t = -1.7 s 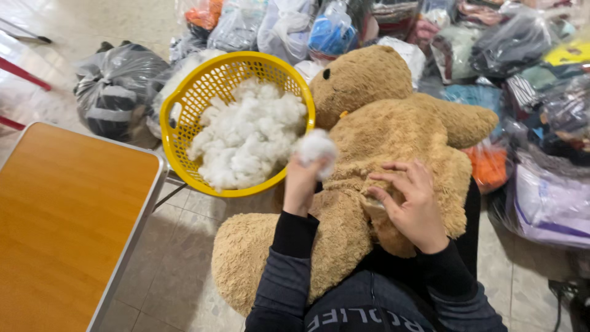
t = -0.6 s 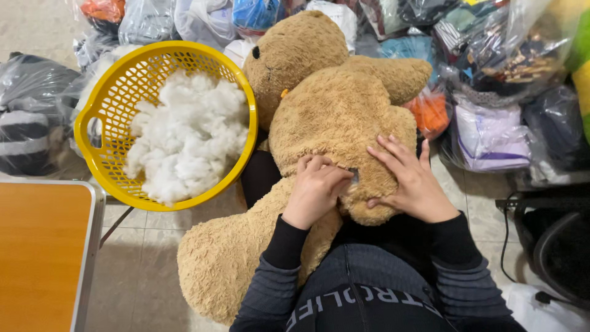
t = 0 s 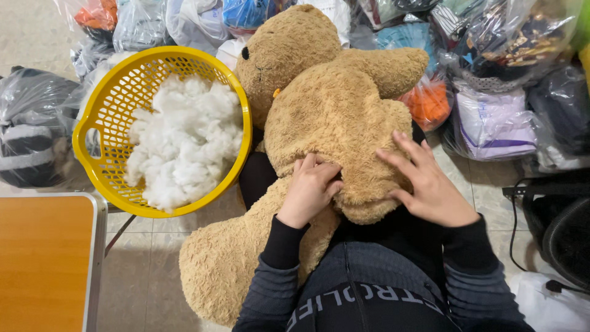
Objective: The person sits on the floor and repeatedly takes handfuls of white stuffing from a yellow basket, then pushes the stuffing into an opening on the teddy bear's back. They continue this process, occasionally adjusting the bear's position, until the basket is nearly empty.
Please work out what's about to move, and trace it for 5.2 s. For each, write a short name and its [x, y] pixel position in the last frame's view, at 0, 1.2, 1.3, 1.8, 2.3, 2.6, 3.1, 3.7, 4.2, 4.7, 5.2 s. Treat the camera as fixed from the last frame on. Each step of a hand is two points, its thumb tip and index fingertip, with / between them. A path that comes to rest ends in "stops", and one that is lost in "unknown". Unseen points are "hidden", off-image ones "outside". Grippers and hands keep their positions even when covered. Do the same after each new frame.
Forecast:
large tan teddy bear: [323, 143] [319, 146] [320, 147] [323, 146] [321, 145] [322, 144] [323, 143] [327, 140] [332, 138] [336, 143] [335, 143]
tapered tuft of white stuffing: hidden [329, 169] [327, 170] [325, 159] [325, 160] [321, 157] [325, 155] [335, 161] [337, 153] [351, 160] [337, 168]
left hand: [342, 185]/[341, 170] [320, 167]/[317, 161] [318, 168]/[314, 162] [315, 162]/[311, 154] [332, 173]/[322, 153] [313, 156]/[308, 156] [314, 153]/[308, 150] [343, 194]/[325, 152] [332, 165]/[318, 150] [348, 179]/[361, 155] [321, 176]/[334, 169]
right hand: [388, 197]/[378, 151] [376, 162]/[378, 152] [380, 166]/[377, 152] [361, 162]/[353, 157] [340, 173]/[341, 165] [346, 185]/[349, 185] [351, 193]/[341, 178] [360, 187]/[357, 185] [364, 196]/[356, 176] [367, 176]/[369, 174] [338, 174]/[350, 139]

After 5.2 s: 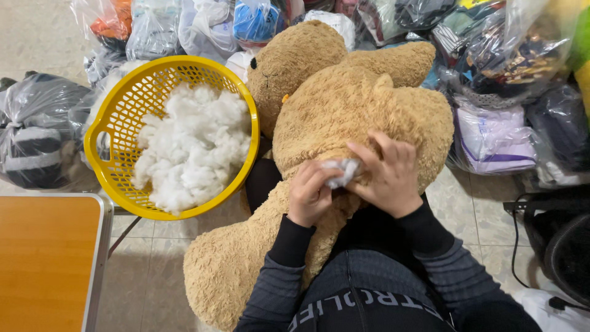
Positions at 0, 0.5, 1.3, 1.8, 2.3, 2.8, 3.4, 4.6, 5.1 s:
tapered tuft of white stuffing: [341, 172] [342, 166] [339, 173] [344, 165] [347, 175] [340, 174] [332, 166] [335, 185] [337, 191]
left hand: [325, 180]/[337, 172] [332, 173]/[335, 161] [336, 171]/[342, 161] [340, 177]/[348, 164] [340, 176]/[349, 162] [333, 181]/[340, 169] [312, 166]/[315, 158] [332, 185]/[330, 176] [350, 186]/[343, 164]
right hand: [341, 178]/[353, 144] [342, 179]/[368, 121] [351, 154]/[354, 136] [346, 130]/[353, 130] [349, 137]/[353, 135] [348, 150]/[346, 142] [352, 189]/[359, 138] [341, 186]/[347, 175] [337, 191]/[339, 183]

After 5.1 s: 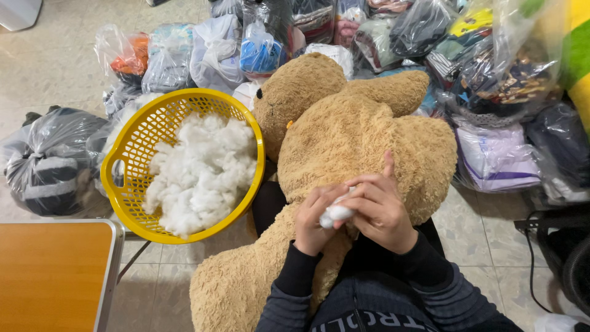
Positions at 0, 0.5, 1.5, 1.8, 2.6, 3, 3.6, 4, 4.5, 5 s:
large tan teddy bear: [346, 171] [348, 169] [340, 174] [339, 177] [322, 182] [329, 177] [338, 172] [343, 173] stops
tapered tuft of white stuffing: [337, 211] [336, 199] [285, 201] [262, 199] [236, 166] [151, 153] stops
left hand: [350, 207]/[343, 185] [333, 206]/[330, 195] [270, 202]/[272, 195] [245, 199]/[254, 193] [224, 172]/[226, 165] [192, 190]/[182, 186] [342, 203]/[345, 193] [352, 202]/[350, 192] [350, 201]/[350, 196] [321, 193]/[327, 185]
right hand: [338, 211]/[339, 203] [349, 206]/[359, 157] [322, 194]/[323, 182] [305, 191]/[309, 187] [317, 178]/[317, 163] [329, 186]/[325, 171] [351, 215]/[356, 156] [353, 222]/[353, 162] [356, 224]/[353, 159] [362, 220]/[363, 152]

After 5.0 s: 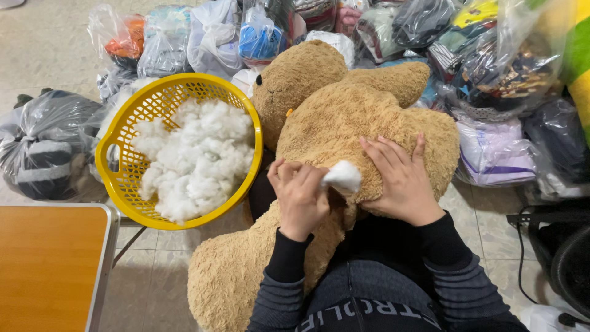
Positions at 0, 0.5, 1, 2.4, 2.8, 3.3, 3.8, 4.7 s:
long clump of white stuffing: [343, 176] [335, 173] [336, 179] [285, 183] [268, 188] [306, 174] [311, 175] hidden
left hand: [321, 181]/[326, 173] [328, 184]/[326, 155] [332, 190]/[327, 156] [240, 182]/[246, 176] [222, 189]/[228, 181] [290, 184]/[289, 162] [309, 172]/[303, 173] [249, 162]/[244, 151]
right hand: [360, 210]/[364, 140] [341, 208]/[350, 150] [357, 172]/[344, 170] [326, 203]/[325, 169] [326, 192]/[324, 185] [337, 173]/[327, 169] [327, 178]/[331, 149] [344, 204]/[343, 145]

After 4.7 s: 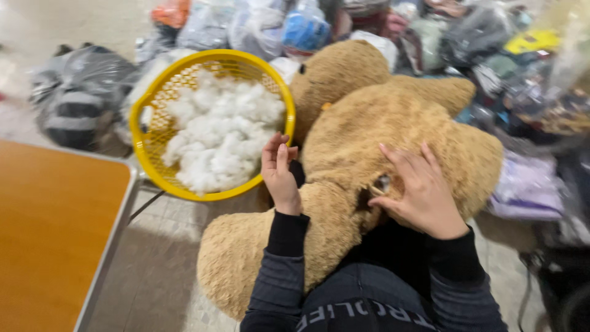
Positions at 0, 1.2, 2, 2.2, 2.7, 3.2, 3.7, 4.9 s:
large tan teddy bear: [376, 162] [382, 161] [383, 160] [381, 162] [388, 164] [382, 166] stops
round clump of white stuffing: hidden hidden [371, 174] [366, 170] [366, 166] [373, 172] [378, 175] [314, 156]
left hand: [281, 146]/[277, 133] [392, 213]/[392, 198] [365, 168]/[362, 163] [354, 163]/[352, 160] [346, 161]/[340, 153] [385, 187]/[381, 153] [374, 174]/[373, 166] [290, 142]/[293, 136]
right hand: [371, 203]/[383, 144] [376, 225]/[395, 148] [381, 205]/[399, 148] [385, 199]/[403, 146] [382, 205]/[417, 143] [359, 229]/[393, 141] [369, 205]/[403, 136] [372, 200]/[380, 157]

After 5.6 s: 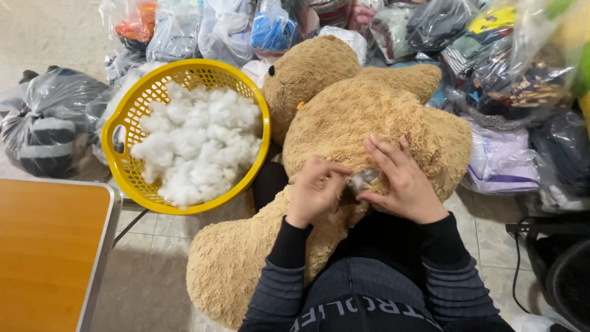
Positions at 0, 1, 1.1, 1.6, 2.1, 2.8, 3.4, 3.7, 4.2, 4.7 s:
large tan teddy bear: [355, 157] [358, 158] [358, 158] [357, 158] [357, 157] [358, 160] [347, 162] [344, 166] [348, 161] [354, 157]
ragged clump of white stuffing: hidden hidden hidden hidden [360, 170] [327, 153] [320, 152] [232, 126] hidden hidden
left hand: [338, 175]/[344, 169] [382, 187]/[381, 177] [382, 188]/[384, 175] [380, 183]/[379, 180] [342, 176]/[348, 167] [308, 171]/[311, 158] [327, 168]/[312, 140] [235, 153]/[217, 146] [279, 151]/[279, 142] [374, 182]/[373, 175]
right hand: [360, 199]/[367, 143] [374, 177]/[402, 125] [381, 166]/[402, 125] [383, 156]/[375, 142] [394, 150]/[387, 138] [397, 151]/[394, 139] [338, 171]/[330, 140] [320, 179]/[319, 141] [365, 157]/[362, 137] [378, 167]/[380, 138]

